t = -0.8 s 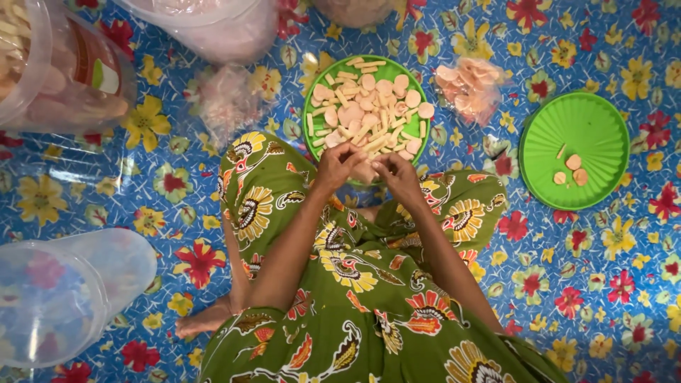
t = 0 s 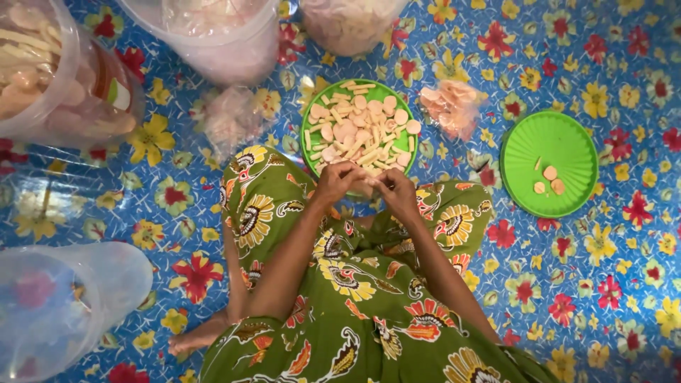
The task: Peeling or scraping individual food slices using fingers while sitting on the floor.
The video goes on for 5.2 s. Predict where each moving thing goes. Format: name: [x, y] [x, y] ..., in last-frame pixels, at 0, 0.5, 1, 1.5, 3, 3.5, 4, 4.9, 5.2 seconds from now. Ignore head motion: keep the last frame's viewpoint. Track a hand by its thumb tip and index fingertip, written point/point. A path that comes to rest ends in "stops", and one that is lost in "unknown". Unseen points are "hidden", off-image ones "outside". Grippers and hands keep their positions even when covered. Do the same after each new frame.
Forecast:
small clear packet of pink slices: [364, 187] [359, 188] [409, 133] [477, 68] stops
small empty clear plastic bag: hidden hidden hidden hidden hidden hidden [354, 145] [377, 175] [369, 168]
left hand: [364, 173]/[364, 177] [358, 171]/[361, 181] [339, 147]/[343, 151] [333, 149]/[334, 148] [258, 110]/[253, 92] [264, 101]/[263, 97] [338, 132]/[335, 129] [374, 168]/[371, 165] [350, 156]/[350, 153]
right hand: [373, 182]/[377, 181] [372, 185]/[377, 188] [425, 138]/[430, 142] [463, 123]/[455, 118] [420, 162]/[421, 155] [418, 163]/[419, 155] [397, 167]/[396, 158] [379, 184]/[384, 176] [384, 177]/[387, 175]

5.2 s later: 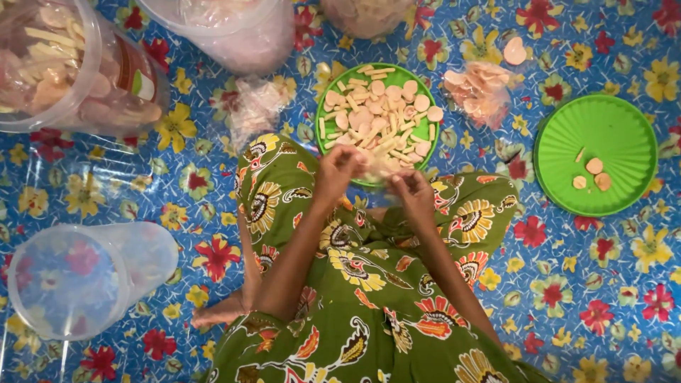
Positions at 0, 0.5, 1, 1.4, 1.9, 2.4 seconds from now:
small empty clear plastic bag: [378, 168] [399, 172] [396, 185] [393, 174] [389, 201] [383, 207]
left hand: [358, 155]/[357, 152] [329, 135]/[322, 112] [387, 188]/[390, 176] [374, 169]/[375, 147] [397, 195]/[394, 187] [390, 196]/[388, 192]
right hand: [394, 178]/[398, 175] [417, 165]/[420, 162] [415, 178]/[414, 176] [412, 185]/[413, 181] [393, 196]/[394, 195] [387, 200]/[391, 199]

